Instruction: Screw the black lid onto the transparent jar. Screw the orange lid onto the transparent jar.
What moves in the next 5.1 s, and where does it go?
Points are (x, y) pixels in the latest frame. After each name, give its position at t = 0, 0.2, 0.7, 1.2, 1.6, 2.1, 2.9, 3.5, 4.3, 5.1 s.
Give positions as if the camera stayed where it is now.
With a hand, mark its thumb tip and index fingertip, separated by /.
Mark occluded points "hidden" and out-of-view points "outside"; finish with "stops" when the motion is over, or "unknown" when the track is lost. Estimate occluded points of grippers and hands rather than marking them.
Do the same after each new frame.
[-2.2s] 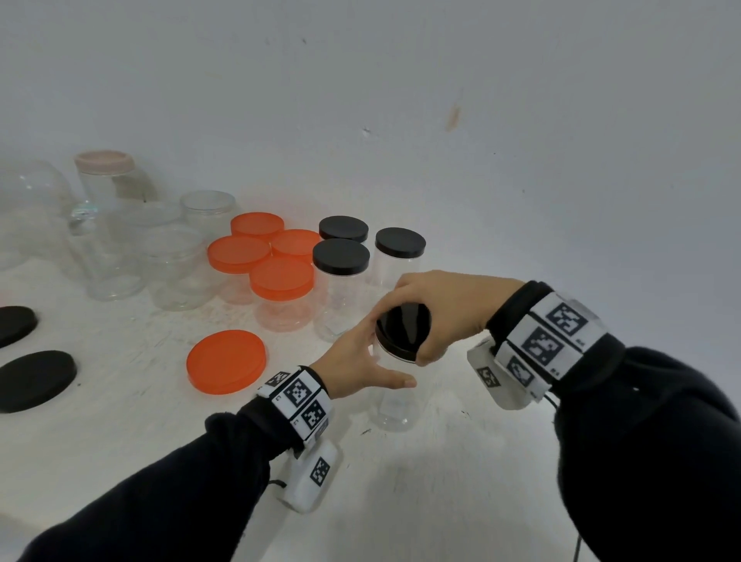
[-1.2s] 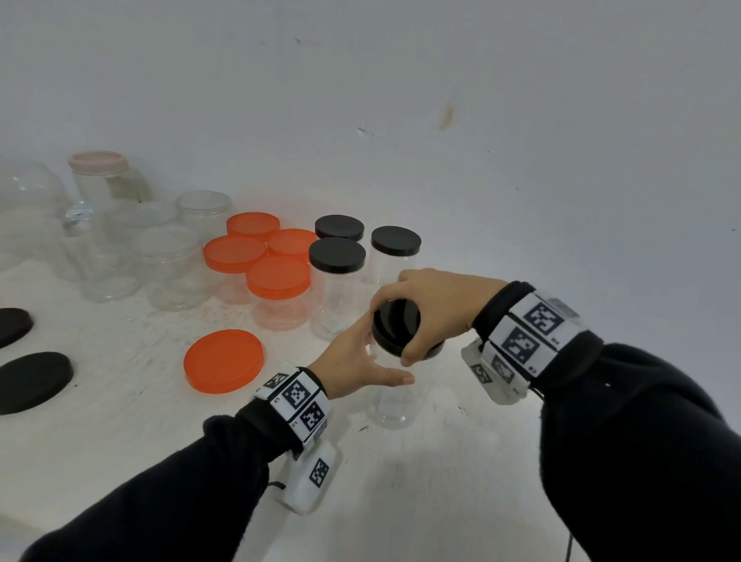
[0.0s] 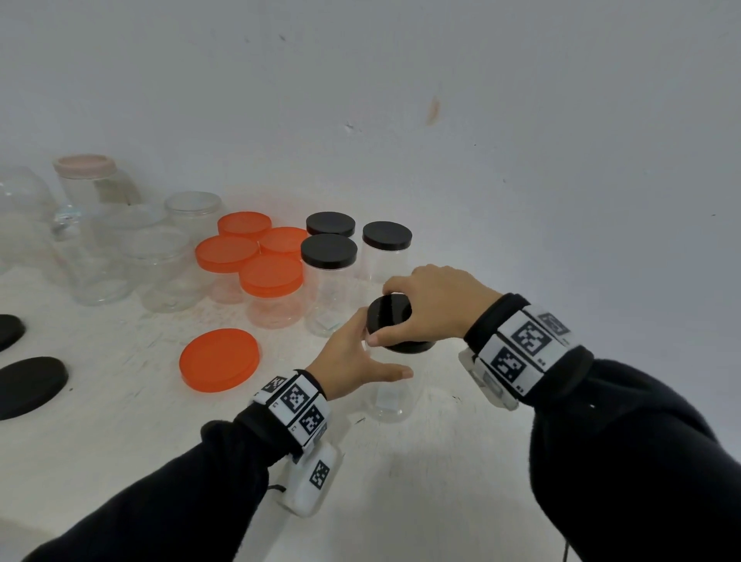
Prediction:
black lid: (398, 323) (400, 326) (401, 318) (396, 288) (390, 268) (388, 263) stops
tall transparent jar: (391, 377) (393, 378) (395, 374) (390, 339) (388, 315) (385, 312) stops
orange lid: (219, 359) (219, 359) (219, 359) (219, 359) (219, 359) (219, 359) (226, 360) (210, 340) outside outside
left hand: (411, 366)/(391, 306) (415, 371)/(394, 307) (411, 368)/(384, 311) (399, 328)/(376, 287) (391, 306)/(361, 278) (363, 309)/(351, 288) (257, 370)/(238, 323) (241, 361)/(219, 300) outside outside
right hand: (368, 337)/(382, 296) (385, 352)/(362, 306) (385, 345)/(393, 300) (393, 309)/(391, 282) (389, 286)/(384, 262) (388, 281)/(386, 260) (386, 281)/(386, 260) (388, 284)/(386, 268) (22, 268)/(26, 262) outside

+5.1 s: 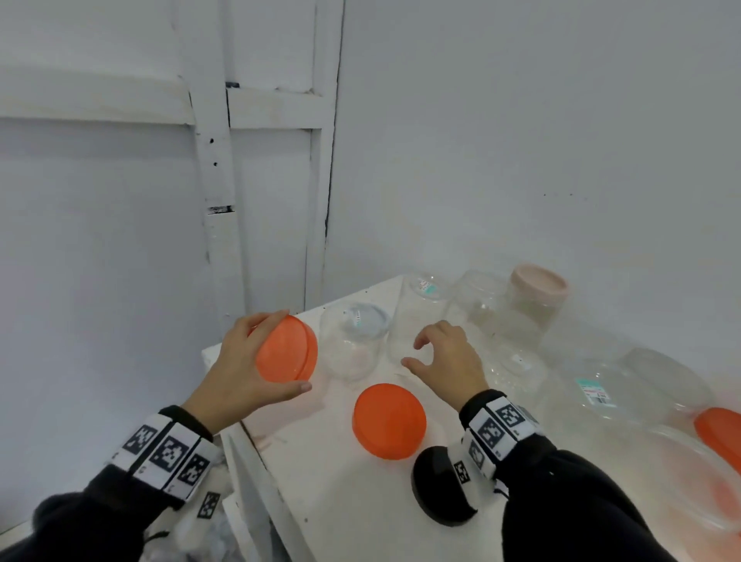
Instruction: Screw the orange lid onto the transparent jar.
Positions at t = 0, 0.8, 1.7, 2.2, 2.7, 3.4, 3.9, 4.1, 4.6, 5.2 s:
orange lid: (286, 351) (302, 361) (334, 370) (484, 456) outside outside outside outside outside outside
short wide transparent jar: (513, 369) (502, 374) (463, 394) (605, 517) outside outside outside outside outside outside
left hand: (307, 390)/(288, 308) (324, 400)/(306, 315) (355, 415)/(339, 319) (507, 526)/(479, 382) outside outside outside outside outside outside
right hand: (403, 355)/(417, 343) (478, 377)/(470, 346) (445, 427)/(439, 349) outside/(633, 471) outside outside outside outside outside outside

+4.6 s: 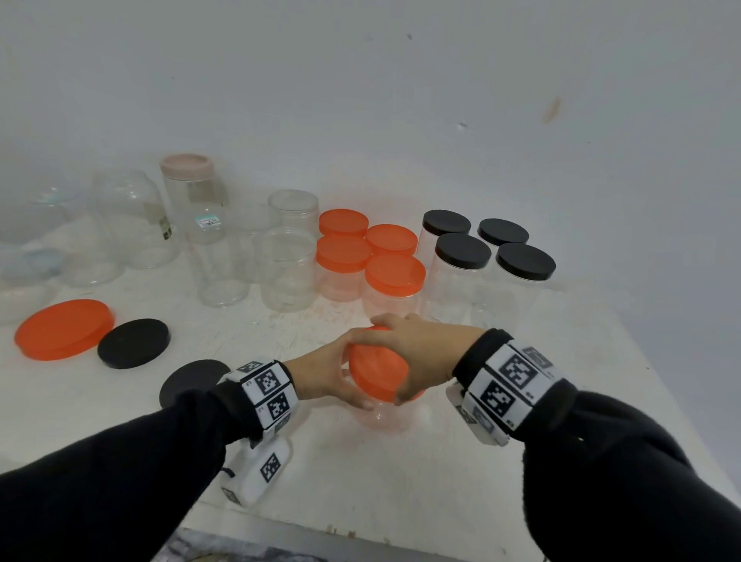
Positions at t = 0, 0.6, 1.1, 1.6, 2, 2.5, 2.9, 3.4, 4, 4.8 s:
orange lid: (383, 366) (385, 368) (386, 366) (384, 365) (386, 366) (385, 367) (384, 368) (381, 367) (380, 364) (347, 299)
short wide transparent jar: (383, 402) (385, 404) (386, 405) (386, 404) (387, 405) (387, 406) (387, 406) (384, 407) (383, 405) (348, 333)
left hand: (375, 412)/(382, 340) (376, 404)/(380, 337) (376, 406)/(380, 335) (379, 406)/(383, 337) (380, 410)/(382, 337) (378, 411)/(381, 341) (376, 410)/(381, 338) (376, 413)/(381, 341) (378, 413)/(381, 340) (340, 325)/(320, 291)
right hand: (393, 401)/(345, 335) (355, 384)/(365, 325) (363, 386)/(366, 324) (385, 409)/(349, 334) (379, 402)/(354, 325) (393, 404)/(342, 341) (383, 404)/(347, 335) (376, 403)/(346, 337) (367, 400)/(359, 335) (362, 333)/(355, 311)

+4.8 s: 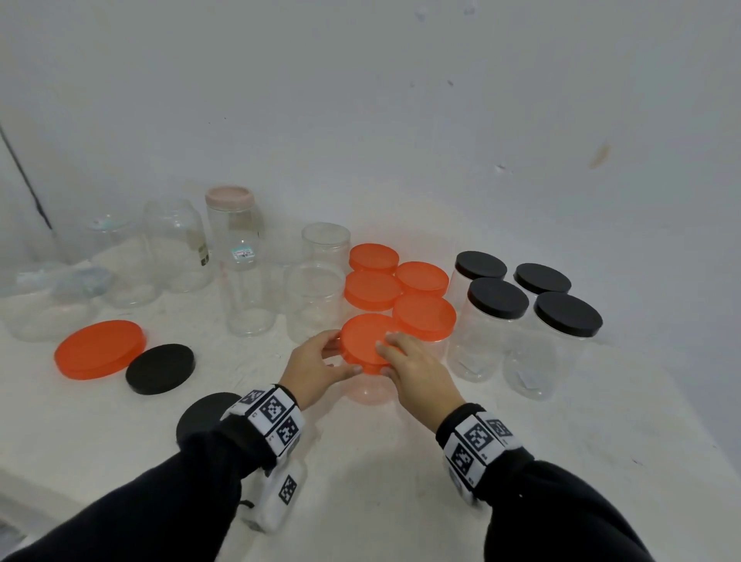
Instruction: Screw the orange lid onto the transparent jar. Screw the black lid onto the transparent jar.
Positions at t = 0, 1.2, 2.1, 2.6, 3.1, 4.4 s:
orange lid: (372, 340) (375, 330) stops
black lid: (208, 418) (213, 429) (210, 407) (102, 337) (57, 306) (132, 280)
tall transparent jar with sticker: (248, 289) (248, 289) (248, 289) (248, 289) (243, 288) (267, 338)
left hand: (363, 367)/(345, 329) (263, 415)/(261, 383) (233, 433)/(246, 373) (134, 363)/(155, 312) (91, 333)/(124, 289) (167, 305)/(200, 261)
right hand: (385, 378)/(379, 354) (386, 353)/(383, 329) (365, 342)/(381, 341) (236, 291)/(248, 254) (218, 290)/(215, 238) (246, 375)/(288, 315)

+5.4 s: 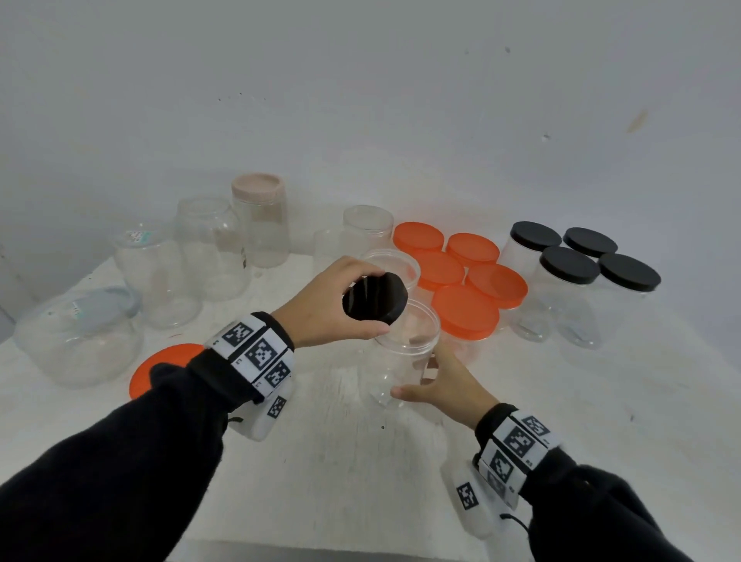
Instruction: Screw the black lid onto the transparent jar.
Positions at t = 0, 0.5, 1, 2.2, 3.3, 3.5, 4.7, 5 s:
black lid: (375, 299) (402, 311) (393, 308) (388, 310) stops
left hand: (387, 325)/(389, 273) (413, 333)/(420, 288) (386, 361)/(366, 275) (400, 357)/(391, 301) (403, 357)/(388, 302) stops
right hand: (388, 388)/(410, 339) (381, 378)/(401, 336) (404, 329)/(417, 271) (380, 337)/(355, 289) (389, 346)/(351, 293) (378, 336)/(355, 293) (355, 324)/(373, 290) (394, 342)/(351, 298)

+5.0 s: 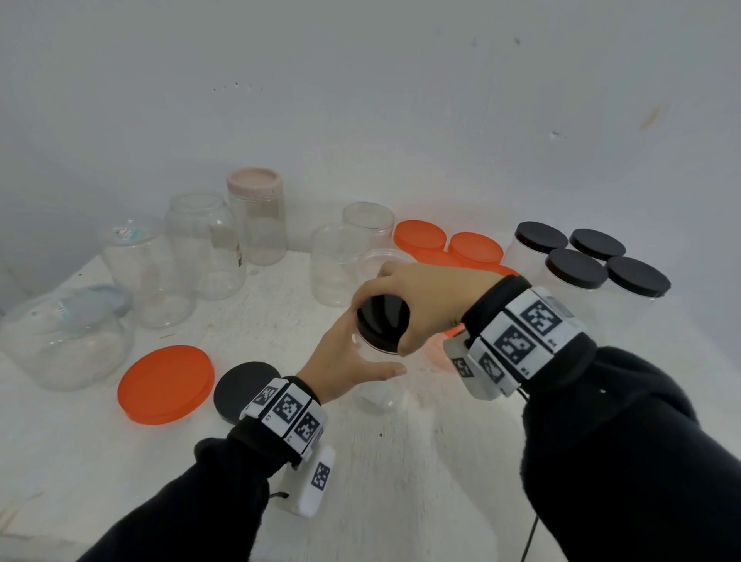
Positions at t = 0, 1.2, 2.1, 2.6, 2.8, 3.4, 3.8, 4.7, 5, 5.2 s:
orange lid: (460, 311) (460, 311) (460, 311) (460, 311) (460, 311) (460, 311) (460, 311) (478, 317) stops
short wide transparent jar: (443, 349) (443, 349) (443, 349) (443, 349) (443, 349) (443, 349) (458, 349) (480, 350) (489, 349) (489, 349)
black lid: (388, 321) (390, 323) (391, 326) (388, 327) (388, 329) (389, 331) (433, 342) (616, 310) (620, 304) (621, 303)
tall transparent jar with sticker: (383, 366) (383, 369) (384, 372) (384, 373) (383, 374) (382, 376) (424, 389) (591, 352) (595, 347) (593, 346)
left hand: (407, 366)/(389, 306) (406, 368)/(391, 303) (408, 372)/(389, 308) (407, 372)/(388, 308) (407, 373)/(389, 310) (409, 375)/(390, 315) (435, 391)/(430, 328) (492, 337)/(490, 301) (500, 340)/(490, 306) (500, 339)/(489, 307)
right hand: (393, 351)/(349, 303) (350, 332)/(377, 296) (356, 342)/(375, 300) (368, 353)/(359, 297) (381, 353)/(350, 305) (365, 349)/(351, 301) (420, 365)/(398, 314) (597, 343)/(614, 298) (595, 339)/(616, 299) (595, 336)/(616, 297)

